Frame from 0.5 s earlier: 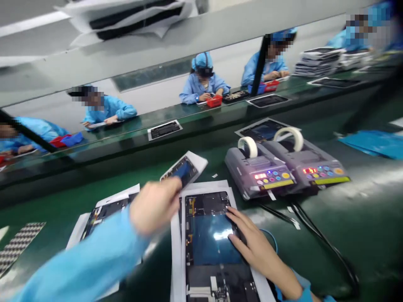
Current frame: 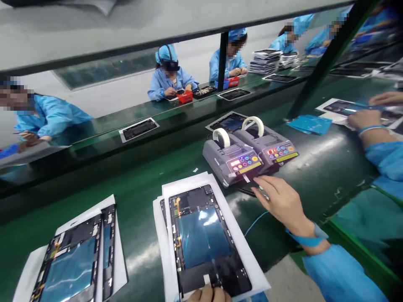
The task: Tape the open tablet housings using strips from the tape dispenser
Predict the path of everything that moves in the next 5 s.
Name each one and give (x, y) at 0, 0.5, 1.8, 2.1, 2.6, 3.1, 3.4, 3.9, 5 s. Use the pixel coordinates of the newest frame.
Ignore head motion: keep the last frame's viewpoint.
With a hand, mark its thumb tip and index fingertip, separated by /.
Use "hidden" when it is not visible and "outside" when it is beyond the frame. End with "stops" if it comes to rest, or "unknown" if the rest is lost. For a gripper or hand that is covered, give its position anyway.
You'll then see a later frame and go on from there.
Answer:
open tablet housing on white sheet: (186, 208) (211, 242) stops
white tape strip: (246, 178) hidden (178, 202) stops
white tape strip: hidden hidden hidden hidden hidden (228, 181) (252, 179) hidden (185, 228)

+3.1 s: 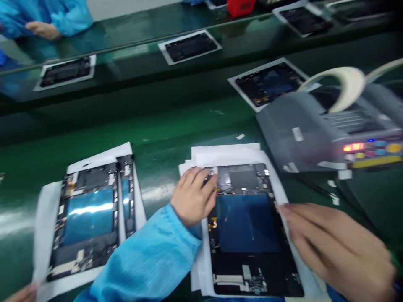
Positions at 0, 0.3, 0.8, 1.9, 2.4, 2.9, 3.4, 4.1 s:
white tape strip: (344, 174) (337, 171) hidden (223, 210) (222, 205) (213, 188) (214, 186) (216, 190)
left hand: (212, 193)/(215, 177) (208, 188)/(213, 174) (211, 190)/(215, 179) (219, 214)/(215, 190) (213, 209)/(218, 189) (215, 211)/(221, 189) stops
right hand: (277, 211)/(261, 198) (333, 187)/(355, 173) unknown

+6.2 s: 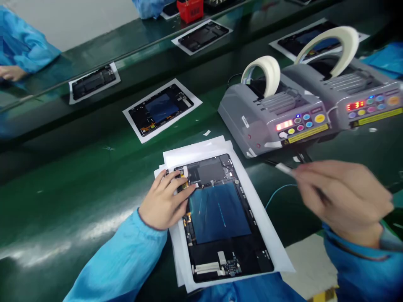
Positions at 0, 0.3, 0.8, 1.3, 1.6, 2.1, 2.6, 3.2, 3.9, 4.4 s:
white tape strip: hidden (246, 188) (233, 197) (233, 199) (231, 200) (233, 194) (237, 187) (233, 185) (230, 189) hidden
left hand: (185, 197)/(196, 187) (231, 177)/(228, 174) (222, 178)/(216, 176) (219, 171)/(217, 174) (225, 167)/(227, 171) (227, 178)/(225, 178) (233, 176)/(232, 179) (230, 180)/(229, 180) (226, 187)/(224, 176) (224, 184)/(224, 175)

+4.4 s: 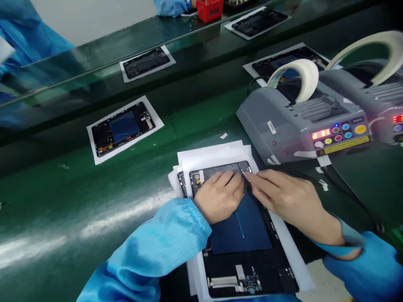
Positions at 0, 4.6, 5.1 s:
open tablet housing on white sheet: (124, 128) hidden (227, 226)
right hand: (259, 183)/(250, 174) (359, 166)/(372, 150) (343, 156)/(331, 154)

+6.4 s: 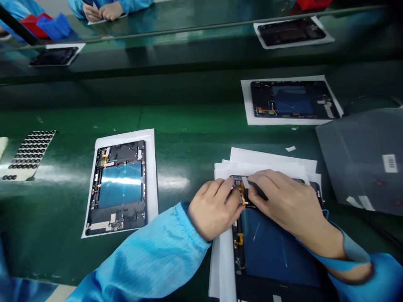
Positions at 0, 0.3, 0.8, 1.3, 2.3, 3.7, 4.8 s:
white tape strip: hidden hidden hidden hidden (330, 256) (266, 232) hidden
left hand: (243, 204)/(238, 190) (242, 203)/(238, 189) (241, 202)/(238, 189) (239, 201)/(240, 184) (243, 208)/(246, 201) (249, 222)/(246, 199) (233, 208)/(245, 198)
right hand: (254, 183)/(252, 184) (253, 184)/(251, 184) (252, 186)/(246, 182) (255, 194)/(242, 184) (322, 253)/(314, 237) (252, 220)/(255, 186) (256, 220)/(246, 199)

